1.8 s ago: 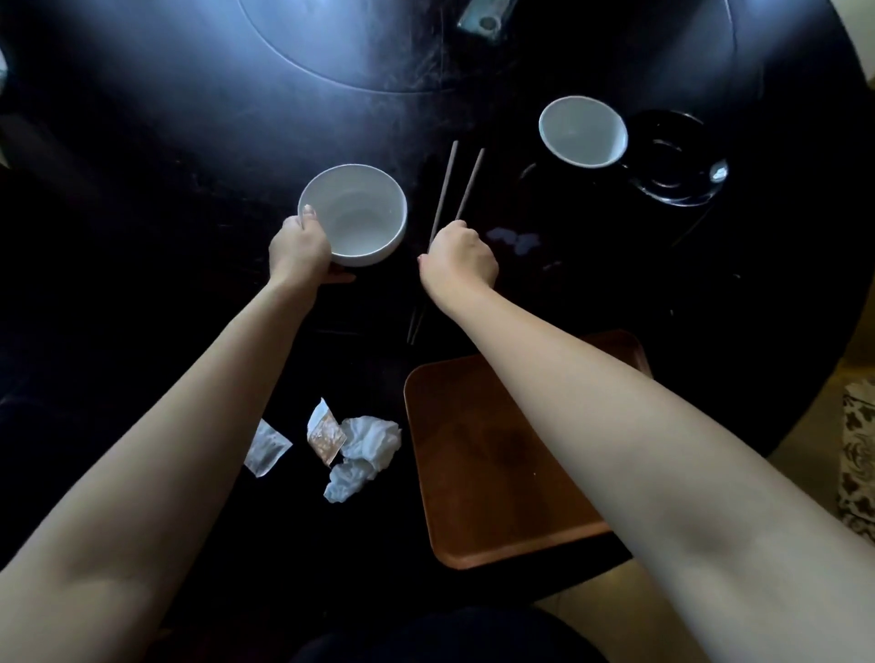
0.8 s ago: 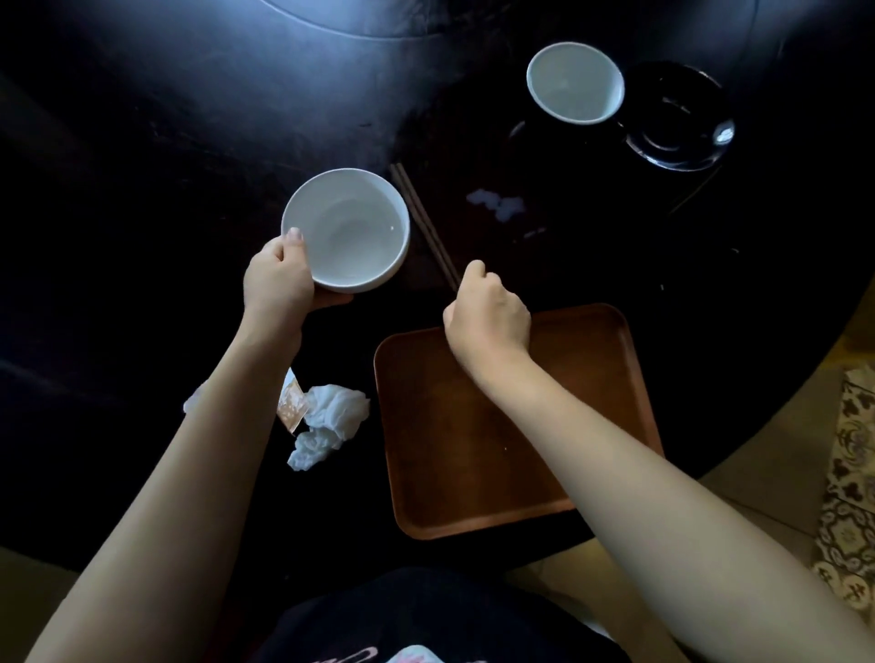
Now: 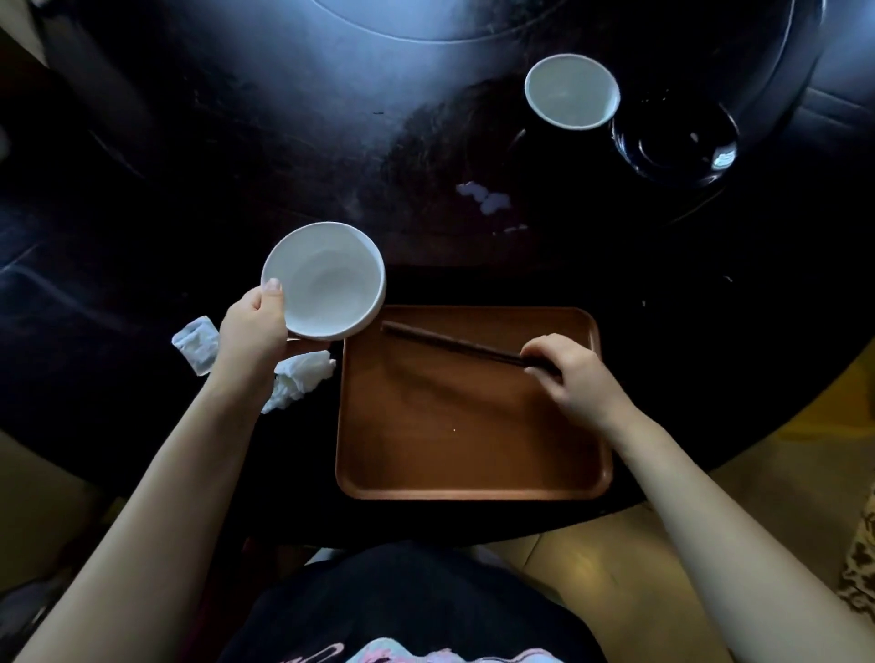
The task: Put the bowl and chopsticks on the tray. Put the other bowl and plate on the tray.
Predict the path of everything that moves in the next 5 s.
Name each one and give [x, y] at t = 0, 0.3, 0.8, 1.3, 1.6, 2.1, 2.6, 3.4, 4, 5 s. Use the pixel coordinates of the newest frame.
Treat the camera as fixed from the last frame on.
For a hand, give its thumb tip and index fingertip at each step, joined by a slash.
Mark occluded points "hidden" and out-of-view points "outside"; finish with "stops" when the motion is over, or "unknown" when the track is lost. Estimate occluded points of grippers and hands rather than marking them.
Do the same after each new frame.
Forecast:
white bowl: [324, 280] [353, 315] [402, 366] [412, 350] stops
pair of dark chopsticks: [472, 349] [471, 338] [477, 330] [479, 324] [480, 323] [502, 321] [502, 321] [502, 321] [502, 321] hidden
black cup with white interior: [571, 97] [571, 97] [571, 97] [571, 97] [571, 97] [571, 97] [571, 97] [568, 107] [548, 169] [500, 315]
black saucer: [675, 137] [675, 137] [675, 137] [675, 137] [675, 137] [675, 137] [671, 139] [666, 148] [641, 215] [524, 384]
left hand: [273, 277]/[295, 287] [305, 312]/[330, 323] [352, 362]/[375, 378] [379, 354]/[394, 366] [378, 363]/[380, 358] [483, 214]/[466, 198] [558, 117]/[546, 124] [542, 143]/[541, 125] [520, 209]/[529, 182] [476, 341]/[488, 329]
right hand: [530, 369]/[525, 356] [512, 343]/[509, 333] [501, 337]/[502, 325] [508, 332]/[502, 320] [522, 329]/[504, 315] [625, 257]/[618, 251] [695, 171]/[686, 185] [692, 202]/[695, 191] [676, 258]/[683, 256] [580, 418]/[581, 419]

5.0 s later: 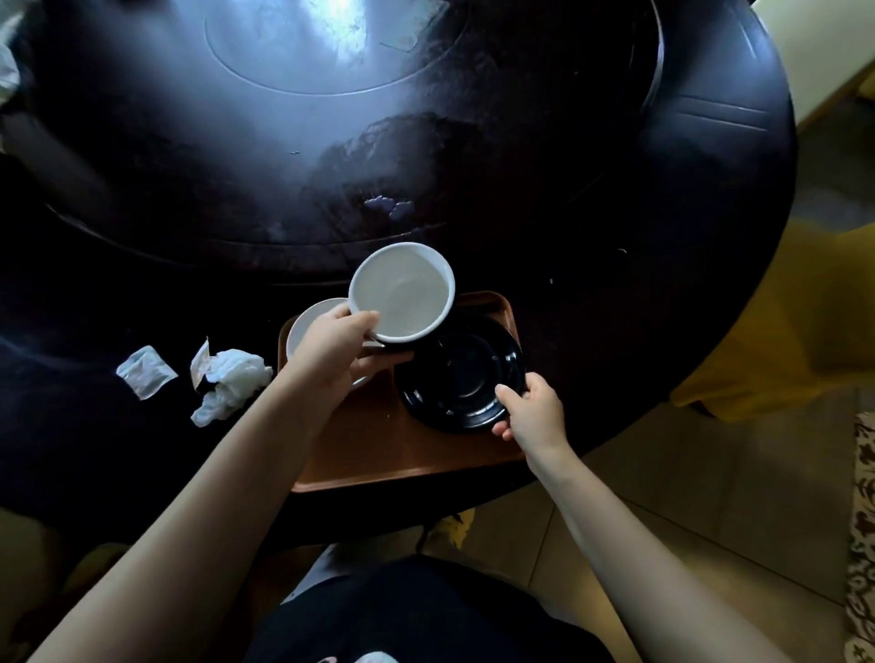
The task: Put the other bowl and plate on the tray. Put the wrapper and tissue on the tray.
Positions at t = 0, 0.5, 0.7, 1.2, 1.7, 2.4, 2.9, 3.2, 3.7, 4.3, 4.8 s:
black cup with white interior: [402, 294] [441, 343] [447, 339] [447, 344] stops
black saucer: [459, 372] [477, 391] [474, 394] [478, 392] [445, 384] stops
white sachet wrapper: [145, 372] [145, 372] [145, 372] [145, 372] [145, 372] [145, 372] [145, 372] [145, 372] [150, 371] [159, 374] [195, 384]
crumpled white tissue: [238, 372] [238, 372] [238, 372] [238, 372] [238, 372] [238, 372] [238, 372] [238, 372] [220, 379] [223, 388] [234, 395]
left hand: [380, 317]/[390, 306] [416, 365]/[416, 347] [427, 362]/[417, 347] [444, 373]/[421, 358] [446, 381]/[437, 380] [425, 378]/[429, 391] [244, 334]/[261, 341] [137, 343]/[139, 325] [142, 379]/[128, 353] [148, 371]/[144, 359] [191, 381]/[193, 372]
right hand: [503, 386]/[507, 390] [510, 355]/[514, 363] [473, 383]/[486, 386] [492, 369]/[491, 364] [497, 351]/[493, 345] [501, 340]/[510, 323] [346, 321]/[355, 306] [215, 366]/[227, 344] [201, 401]/[211, 363] [211, 393]/[217, 387] [227, 402]/[219, 392]

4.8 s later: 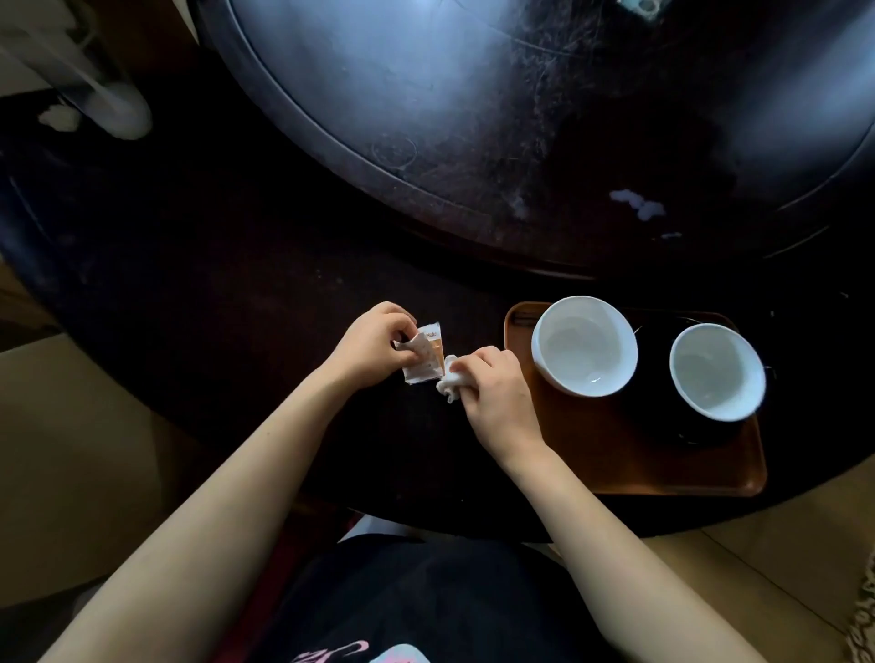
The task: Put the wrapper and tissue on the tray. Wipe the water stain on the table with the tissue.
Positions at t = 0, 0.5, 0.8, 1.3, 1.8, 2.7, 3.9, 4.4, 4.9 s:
white sachet wrapper: [420, 357] [430, 368] [470, 372] [556, 435] [565, 431] [556, 432] stops
orange and white wrapper: [433, 344] [445, 365] [488, 366] [574, 432] hidden hidden hidden hidden hidden
crumpled white tissue: [455, 375] [476, 387] [549, 416] [642, 443] [611, 430] [664, 435] [719, 309] [723, 209] [702, 201]
ragged white tissue piece: [448, 391] [467, 402] [535, 428] [628, 453] [600, 449] stops
left hand: [421, 354]/[419, 344] [431, 357]/[427, 353] [472, 374]/[467, 360] [563, 436]/[551, 400] [550, 421]/[546, 398] [640, 434]/[640, 390] [757, 305]/[734, 318] [607, 191]/[593, 178] [561, 202]/[549, 162]
right hand: [459, 384]/[451, 372] [485, 398]/[477, 380] [549, 426]/[547, 403] [646, 455]/[645, 434] [633, 447]/[631, 422] [706, 430]/[693, 428] [743, 314]/[748, 300] [753, 208]/[757, 193] [713, 199]/[720, 190]

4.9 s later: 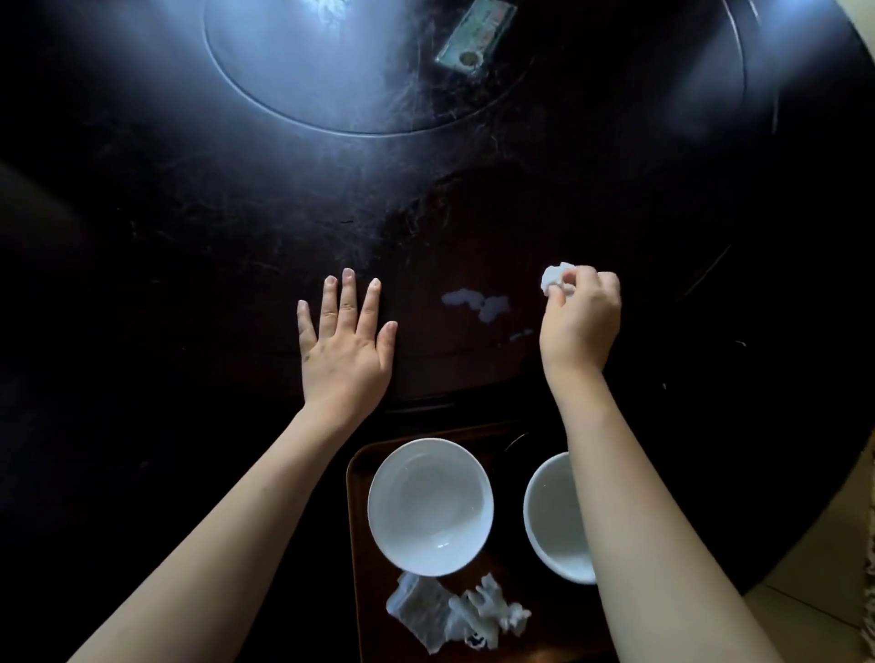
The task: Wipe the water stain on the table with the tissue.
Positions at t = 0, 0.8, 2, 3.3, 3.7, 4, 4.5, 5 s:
crumpled white tissue: [556, 279] [412, 319] [384, 358] [484, 339] [496, 289] [366, 342] [510, 323] [429, 265]
left hand: [387, 322]/[367, 275] [385, 320]/[367, 273] [369, 317]/[362, 272] [348, 344]/[317, 295] [347, 345]/[317, 296] [347, 345]/[317, 295] [346, 346]/[318, 297] [329, 350]/[290, 295]
right hand: [559, 284]/[567, 269] [419, 325]/[413, 325] [381, 365]/[380, 371] [484, 348]/[481, 334] [492, 299]/[496, 288] [371, 344]/[370, 345] [514, 328]/[508, 322] [433, 265]/[430, 273]

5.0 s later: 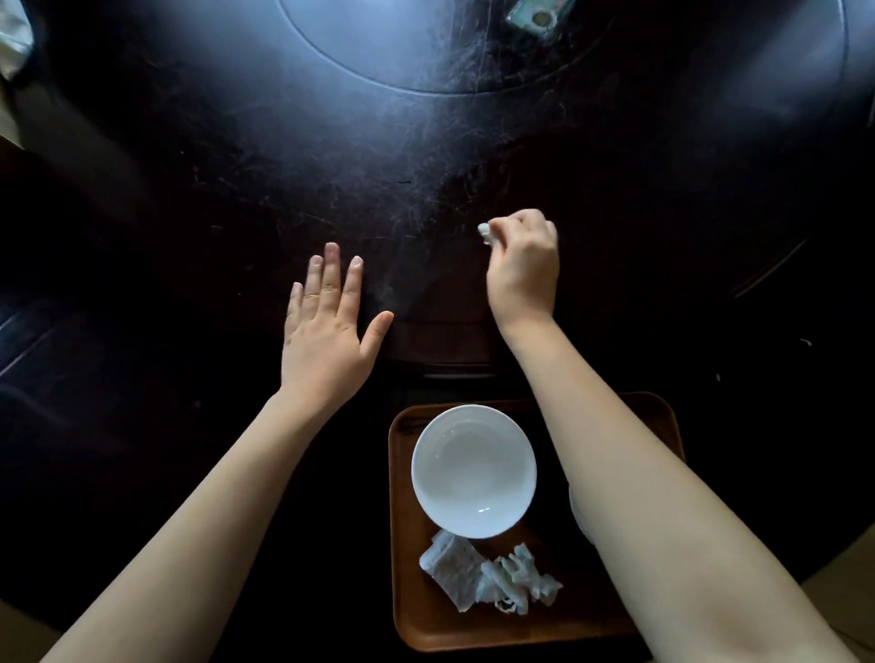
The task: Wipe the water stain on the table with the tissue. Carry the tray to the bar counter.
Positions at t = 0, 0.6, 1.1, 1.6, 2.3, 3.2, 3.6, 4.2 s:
white bowl: [473, 470] [473, 470] [473, 470] [473, 470] [473, 470] [473, 470] [484, 485] [492, 503]
black cup with white interior: [628, 497] [628, 497] [628, 497] [628, 497] [628, 497] [628, 497] [633, 538] [619, 603]
black saucer: [566, 479] [566, 479] [566, 479] [566, 479] [566, 479] [566, 479] [577, 508] [562, 562]
white sachet wrapper: [453, 569] [453, 569] [453, 569] [453, 569] [453, 569] [453, 569] [445, 570] [422, 570]
crumpled white tissue: [487, 232] [438, 361] [525, 374] [517, 588] [516, 594] [516, 594] [499, 607] [458, 622]
ragged white tissue piece: [518, 581] [518, 581] [518, 581] [518, 581] [518, 581] [518, 581] [522, 596] [483, 619]
brown rectangular tray: [544, 519] [544, 519] [544, 519] [544, 519] [544, 519] [546, 525] [543, 547] [521, 581]
left hand: [382, 309]/[347, 252] [367, 320]/[337, 269] [376, 369]/[351, 309] [397, 522]/[378, 480] [405, 541]/[390, 494] [401, 533]/[384, 499] [398, 526]/[390, 488] [387, 509]/[400, 474]
right hand: [492, 232]/[488, 241] [442, 358]/[441, 363] [532, 367]/[522, 360] [520, 589]/[517, 576] [597, 613]/[602, 592] [704, 548]/[702, 540] [707, 606]/[704, 591] outside

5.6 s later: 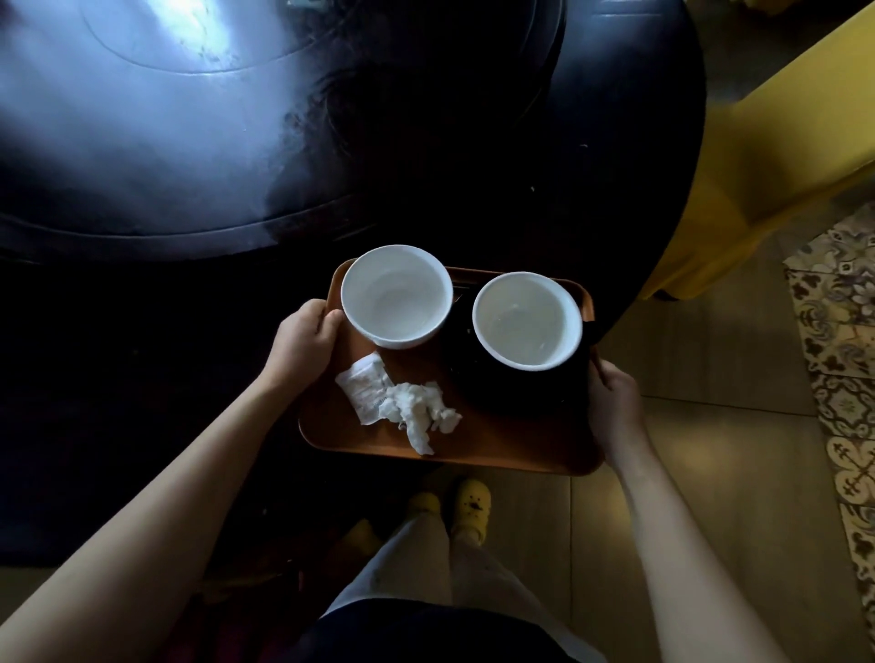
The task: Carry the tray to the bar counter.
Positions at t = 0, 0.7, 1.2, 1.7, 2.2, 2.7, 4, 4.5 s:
white bowl: [396, 297] [730, 235] outside outside hidden hidden hidden hidden
black cup with white interior: [526, 327] outside outside outside hidden hidden hidden hidden
black saucer: [514, 383] [784, 395] outside outside outside outside hidden hidden
white sachet wrapper: [365, 387] [631, 330] outside outside outside outside hidden hidden
crumpled white tissue: [414, 413] [670, 382] outside outside outside outside hidden hidden
ragged white tissue piece: [443, 416] [712, 405] outside outside outside outside hidden hidden
brown rectangular tray: [451, 370] [747, 368] outside outside outside hidden hidden hidden
left hand: [335, 308]/[332, 318] [613, 230]/[597, 242] outside outside outside outside unknown
right hand: [580, 351]/[562, 373] outside outside outside outside unknown

